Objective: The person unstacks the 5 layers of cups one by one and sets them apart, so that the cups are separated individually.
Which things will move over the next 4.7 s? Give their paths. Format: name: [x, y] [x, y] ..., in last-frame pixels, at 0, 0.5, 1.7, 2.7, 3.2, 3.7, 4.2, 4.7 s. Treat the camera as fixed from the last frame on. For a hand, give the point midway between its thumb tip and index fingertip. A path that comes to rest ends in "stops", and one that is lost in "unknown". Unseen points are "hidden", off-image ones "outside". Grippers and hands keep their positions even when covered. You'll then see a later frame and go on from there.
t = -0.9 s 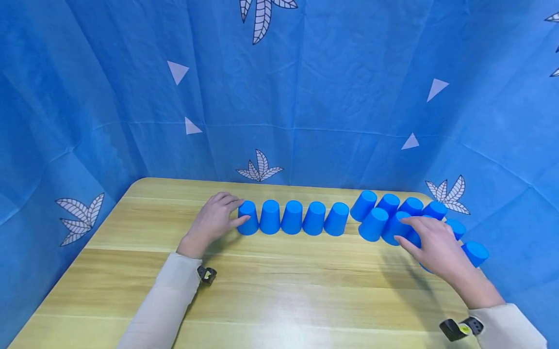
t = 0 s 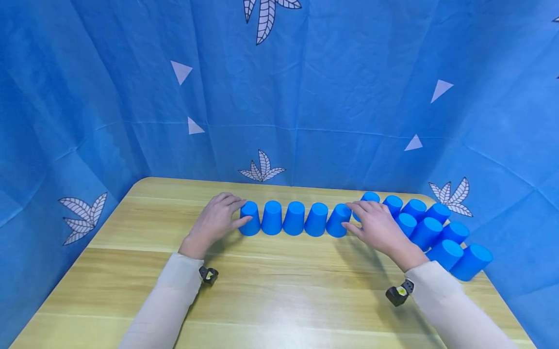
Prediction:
blue plastic cup: [338, 220] [337, 221] [367, 248] [418, 258] [418, 257] [423, 255] stops
right hand: [346, 215] [338, 210] [368, 236] [417, 244] [416, 242] [389, 233] [353, 222] [328, 211]

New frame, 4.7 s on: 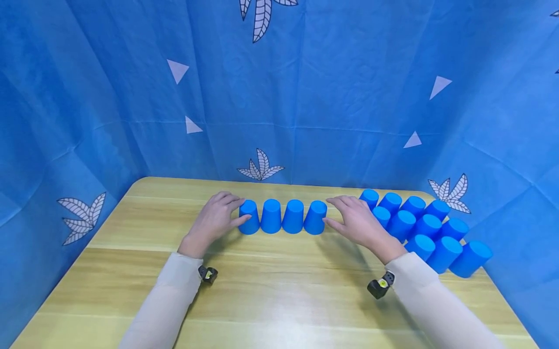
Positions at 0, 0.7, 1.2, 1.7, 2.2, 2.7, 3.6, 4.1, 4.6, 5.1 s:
blue plastic cup: [315, 217] [313, 218] [319, 226] [338, 238] [364, 246] [388, 251] [394, 253] stops
right hand: [327, 209] [312, 208] [318, 214] [337, 226] [362, 233] [386, 238] [379, 234] [346, 221] [318, 214] [298, 207]

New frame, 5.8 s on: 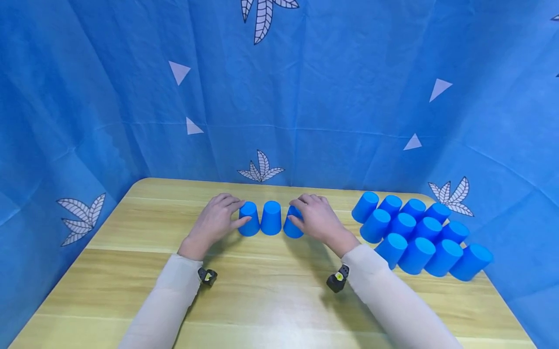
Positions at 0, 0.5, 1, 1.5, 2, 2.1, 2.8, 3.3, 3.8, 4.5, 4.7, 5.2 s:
blue plastic cup: [293, 222] [302, 231] [315, 233] [333, 246] [354, 262] [360, 267] [418, 291] [465, 293] [483, 292] stops
right hand: [292, 210] [301, 218] [314, 220] [332, 232] [354, 247] [361, 251] [419, 273] [469, 277] [489, 275] [473, 263] [453, 256] [395, 244]

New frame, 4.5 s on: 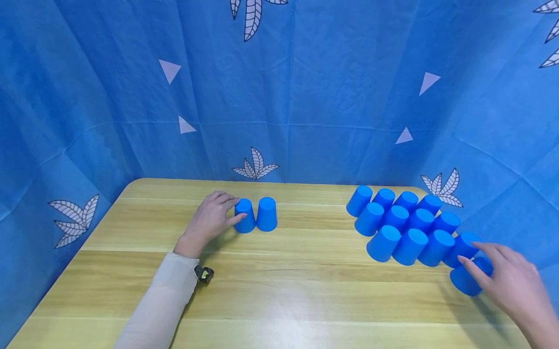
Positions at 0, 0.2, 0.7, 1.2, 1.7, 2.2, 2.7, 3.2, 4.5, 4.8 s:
blue plastic cup: [266, 214] [266, 214] [266, 214] [266, 214] [266, 214] [266, 214] [266, 214] [265, 216] [307, 241] [320, 250]
right hand: [463, 252] [444, 246] [387, 236] [339, 229] [306, 220] [285, 214] [269, 206] [263, 205] [306, 230] [320, 239]

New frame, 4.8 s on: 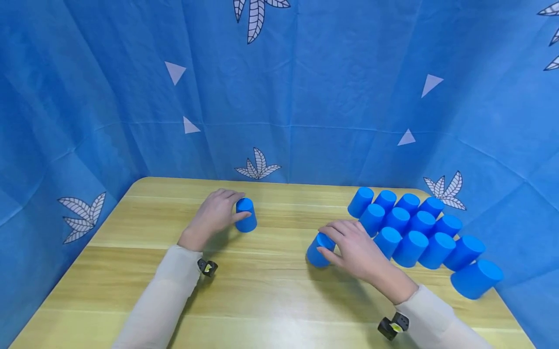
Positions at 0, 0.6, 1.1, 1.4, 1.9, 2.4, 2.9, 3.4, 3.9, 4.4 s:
blue plastic cup: [320, 250] [354, 270] [389, 284] [409, 283] [440, 282] [447, 278] stops
blue plastic cup: [245, 215] [246, 216] [246, 216] [246, 216] [246, 216] [246, 216] [261, 218] [286, 228] [318, 243] [353, 261]
left hand: [249, 205] [251, 207] [251, 206] [251, 206] [251, 206] [252, 205] [267, 207] [291, 218] [325, 234] [364, 251]
right hand: [320, 239] [355, 259] [388, 272] [410, 271] [439, 268] [448, 265] stops

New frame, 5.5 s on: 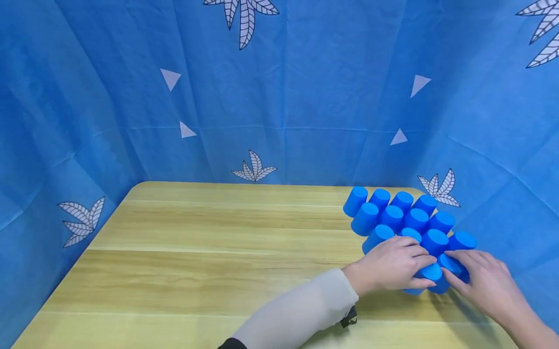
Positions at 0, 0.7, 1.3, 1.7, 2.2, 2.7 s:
blue plastic cup: [424, 277] [423, 273] [419, 273] [418, 270] [412, 272] [412, 272]
left hand: [433, 271] [433, 267] [431, 270] [419, 271] [376, 258] unknown
right hand: [441, 263] [443, 264] [443, 263] [443, 260] [428, 249] unknown

